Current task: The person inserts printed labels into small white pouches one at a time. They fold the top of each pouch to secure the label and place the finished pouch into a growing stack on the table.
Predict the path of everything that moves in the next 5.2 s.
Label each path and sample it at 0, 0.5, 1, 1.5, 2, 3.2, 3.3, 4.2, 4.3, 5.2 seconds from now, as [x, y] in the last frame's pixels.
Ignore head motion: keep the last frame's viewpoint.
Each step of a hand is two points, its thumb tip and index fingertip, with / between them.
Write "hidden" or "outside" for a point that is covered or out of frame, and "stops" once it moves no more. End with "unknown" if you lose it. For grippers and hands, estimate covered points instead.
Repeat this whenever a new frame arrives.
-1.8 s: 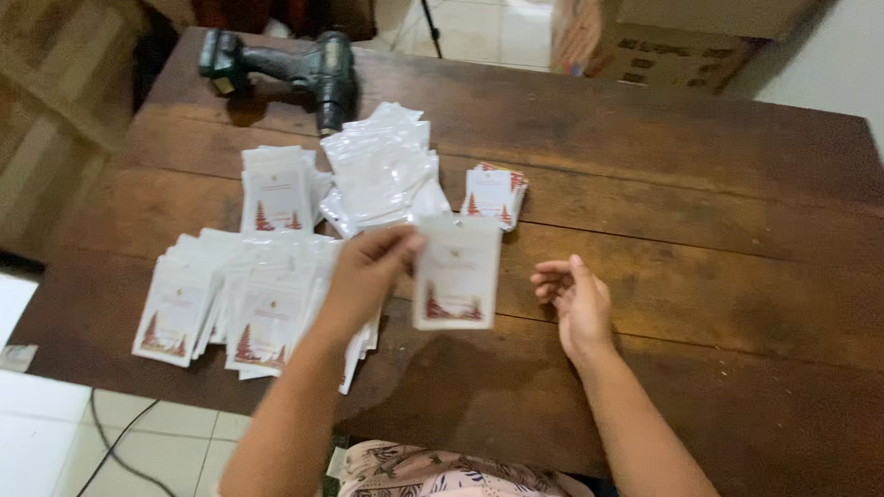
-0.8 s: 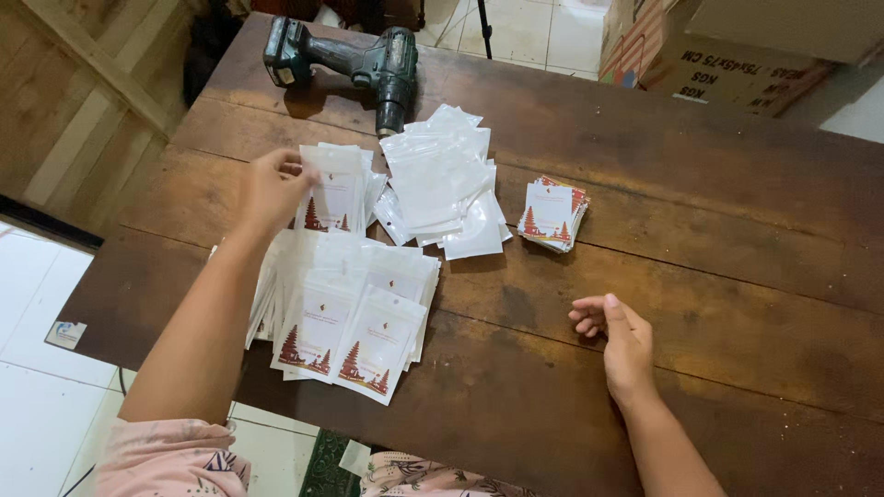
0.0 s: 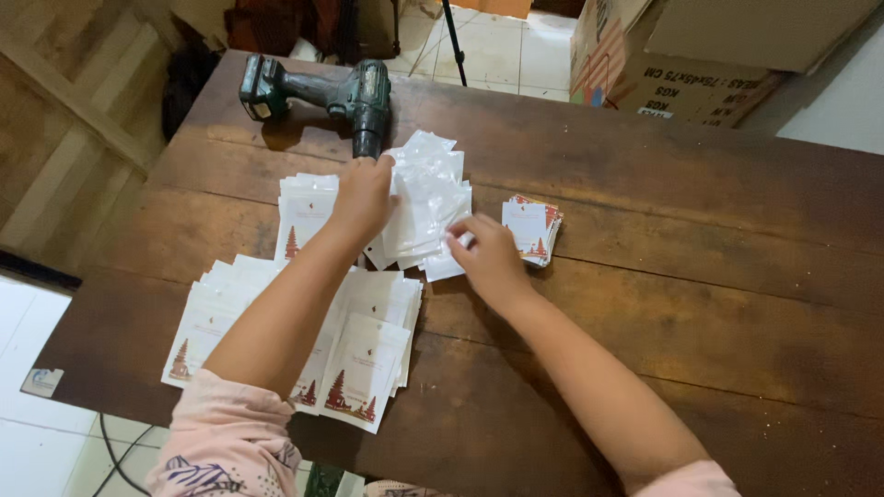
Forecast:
white plastic pouch: [418, 207] [409, 218] [478, 268] [556, 350] [546, 339] [555, 363] [555, 364] [549, 362] [550, 360] [554, 354]
left hand: [393, 198]/[389, 169] [401, 185]/[402, 179] [474, 219]/[466, 200] [537, 283]/[532, 280] [524, 264]/[573, 292] [534, 279]/[582, 297] [530, 278]/[573, 293] [534, 281]/[571, 291] [533, 279]/[573, 289] [549, 288]/[596, 305]
right hand: [446, 240]/[448, 235] [422, 228]/[436, 201] [494, 263]/[488, 258] [566, 315]/[565, 305] [572, 307]/[575, 310] [565, 314]/[569, 323] [565, 315]/[571, 326] [561, 333]/[570, 336] [565, 337]/[563, 331] [568, 329]/[571, 335]

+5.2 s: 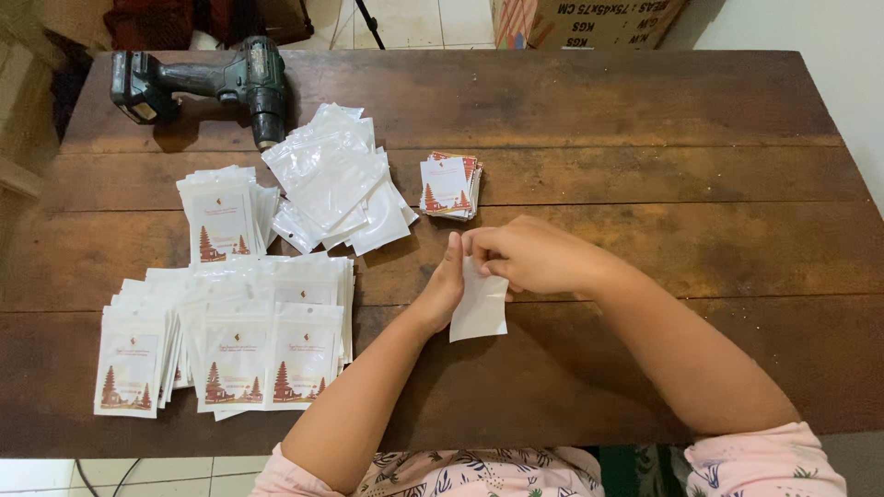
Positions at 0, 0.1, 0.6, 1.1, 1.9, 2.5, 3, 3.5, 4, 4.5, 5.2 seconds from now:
white plastic pouch: [478, 297] [482, 297] [479, 310] [476, 308] [473, 304] [474, 306] [471, 311] [467, 326] [470, 325] [469, 330] [479, 314]
printed label with red temples: [445, 184] [445, 184] [445, 184] [445, 184] [441, 182] [479, 175] [502, 224] [511, 252] [511, 264] [507, 274] [483, 246]
left hand: [458, 233]/[511, 241] [457, 231]/[513, 241] [457, 220]/[505, 248] [465, 227]/[499, 238] [455, 227]/[494, 234] [455, 228]/[494, 235] [463, 228]/[496, 241] [481, 241]/[509, 258] [485, 243]/[513, 258] [485, 243]/[513, 262] [468, 216]/[508, 241]
right hand: [486, 269]/[490, 275] [488, 272]/[492, 278] [475, 270]/[476, 275] [468, 238]/[461, 232] [452, 191]/[450, 158] [491, 175]/[506, 151] [512, 226]/[518, 194] [503, 260]/[500, 244] [503, 270]/[499, 254] [495, 292]/[488, 271] [488, 257]/[491, 212]

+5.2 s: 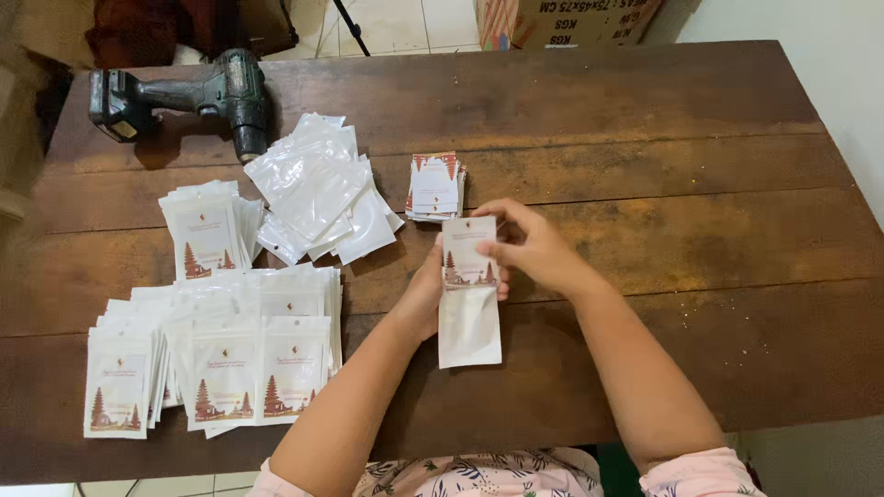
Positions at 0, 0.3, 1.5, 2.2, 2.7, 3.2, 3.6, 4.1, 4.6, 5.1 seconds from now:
white plastic pouch: [470, 320] [471, 322] [468, 313] [466, 312] [467, 307] [468, 306] [471, 305] [479, 290] stops
printed label with red temples: [470, 253] [466, 256] [468, 299] [466, 313] [468, 317] [469, 317] [472, 314] [479, 300] stops
left hand: [454, 222]/[496, 245] [439, 227]/[503, 258] [430, 231]/[481, 236] [432, 227]/[475, 229] [422, 226]/[471, 224] [420, 230]/[462, 222] [423, 230]/[461, 223] [462, 242]/[457, 244] [464, 242]/[467, 261] [461, 244]/[461, 255]
right hand: [475, 263]/[477, 217] [489, 218]/[473, 211] [470, 242]/[456, 261] [466, 250]/[459, 277] [503, 222]/[496, 215] [454, 279]/[468, 267] [484, 257]/[472, 262] [499, 247]/[484, 260] [502, 244]/[486, 257] [513, 238]/[487, 247]

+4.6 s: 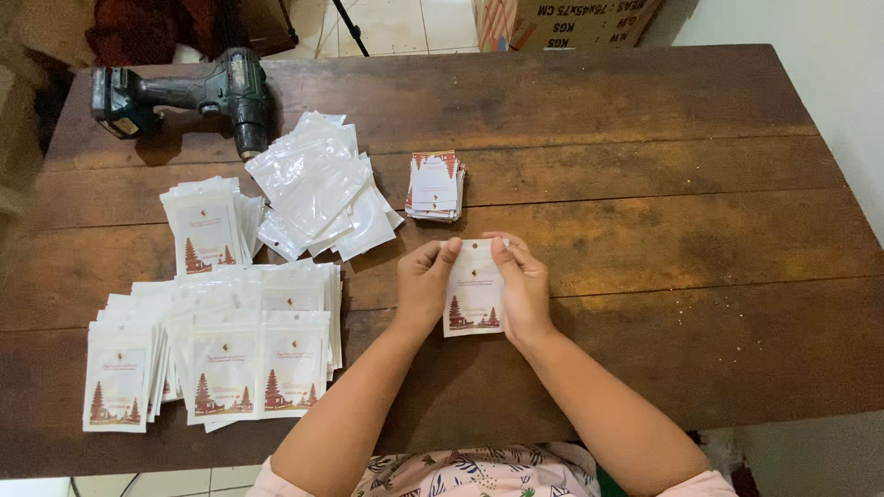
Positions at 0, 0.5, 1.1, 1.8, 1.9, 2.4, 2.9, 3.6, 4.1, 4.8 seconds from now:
white plastic pouch: [474, 287] [479, 283] [432, 283] [182, 221] [187, 225] [194, 234] stops
printed label with red temples: [474, 297] [479, 293] [435, 295] [189, 232] [193, 236] [199, 243] stops
white plastic pouch: [323, 195] [323, 195] [323, 195] [323, 195] [323, 195] [323, 195] [323, 195] [331, 191] [377, 205] [478, 270]
left hand: [459, 239]/[462, 258] [456, 241]/[456, 252] [402, 262]/[397, 255] [152, 205]/[151, 207] [154, 212]/[157, 213] [176, 249]/[140, 210] [317, 222]/[304, 195] [307, 190]/[299, 178] [357, 211]/[354, 208] [443, 247]/[456, 255]
right hand: [496, 240]/[480, 253] [507, 235]/[481, 243] [522, 237]/[487, 249] [500, 252]/[474, 265] [500, 251]/[475, 266] [498, 254]/[472, 267] [474, 261]/[455, 276] [406, 265]/[398, 281] [396, 211]/[398, 210] [486, 245]/[496, 221]

